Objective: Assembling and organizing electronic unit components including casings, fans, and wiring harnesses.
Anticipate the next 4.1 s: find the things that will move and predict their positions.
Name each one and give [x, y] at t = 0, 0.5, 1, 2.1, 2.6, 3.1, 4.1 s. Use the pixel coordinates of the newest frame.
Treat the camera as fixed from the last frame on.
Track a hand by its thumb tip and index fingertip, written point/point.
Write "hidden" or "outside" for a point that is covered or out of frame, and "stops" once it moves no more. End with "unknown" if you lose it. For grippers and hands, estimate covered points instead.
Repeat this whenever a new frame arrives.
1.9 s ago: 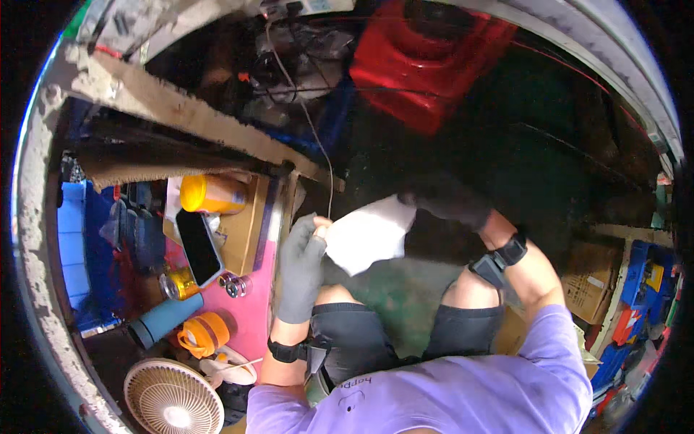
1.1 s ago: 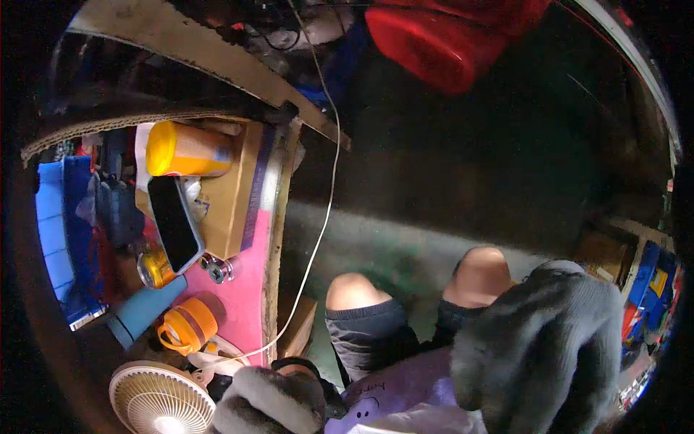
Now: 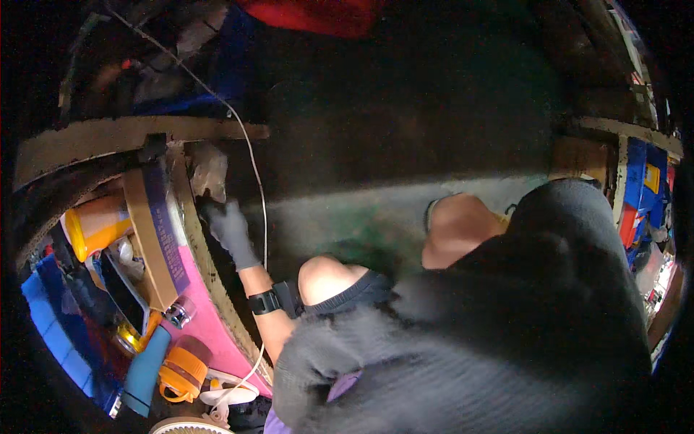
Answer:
translucent plastic bag: [209, 174] [209, 174] [209, 174] [233, 181] [232, 185] [228, 208] [228, 208]
left hand: [229, 198]/[213, 200] [233, 213]/[224, 215] [227, 207]/[215, 204] [247, 203]/[245, 199] [251, 216]/[239, 209] [263, 237]/[246, 222] [308, 309]/[300, 300]
right hand: [497, 413]/[427, 426] [508, 409]/[425, 427] outside [536, 370]/[501, 371] [616, 269]/[673, 261] unknown

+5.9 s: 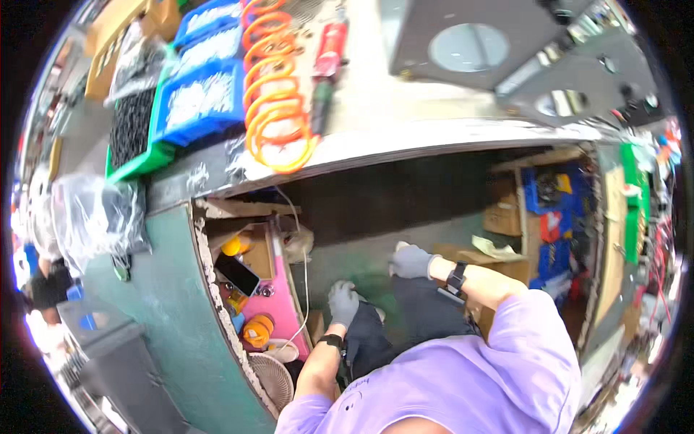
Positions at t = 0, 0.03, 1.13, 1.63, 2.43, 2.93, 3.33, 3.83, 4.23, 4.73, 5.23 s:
gray metal casing with round holes: [510, 54] [510, 54] [485, 21] [512, 35] [544, 52] stops
bunch of black cooling fans with wires: hidden hidden hidden [451, 331] [451, 331] [451, 331] [451, 331] [451, 331] [450, 357] [505, 355] [542, 387]
left hand: [357, 290]/[356, 285] [357, 293]/[357, 288] [479, 86]/[464, 65] [492, 128]/[475, 102] [483, 327]/[481, 329] [482, 335]/[481, 334] [464, 308]/[464, 308] [452, 306]/[453, 302] [447, 313]/[450, 309] [467, 328]/[469, 314] [533, 375]/[528, 371]
right hand: [396, 268]/[400, 265] [402, 274]/[405, 270] [567, 89]/[588, 93] [503, 254]/[502, 245] [448, 393]/[443, 391] [413, 389]/[408, 386] [468, 368]/[468, 367] [457, 337]/[462, 332] [441, 348]/[442, 346] [511, 360]/[506, 355] [546, 392]/[542, 385]

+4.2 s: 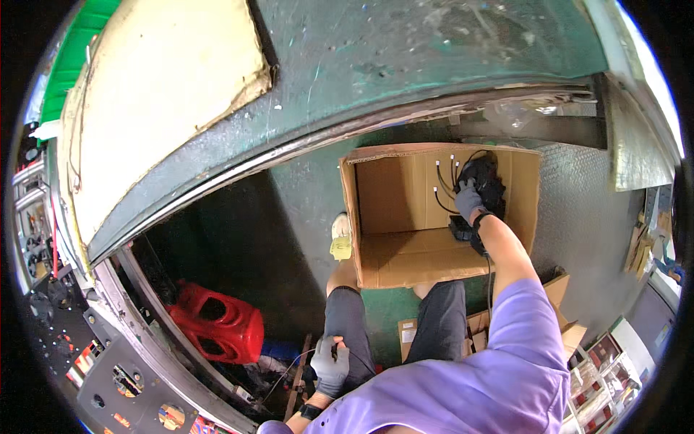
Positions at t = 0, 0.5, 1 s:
bunch of black cooling fans with wires: [480, 184] [440, 251] [502, 356]
left hand: [341, 344]/[337, 340] [358, 333]/[347, 315] [431, 371]/[431, 349]
right hand: [463, 202]/[461, 193] [460, 231]/[451, 224] [558, 309]/[528, 300]

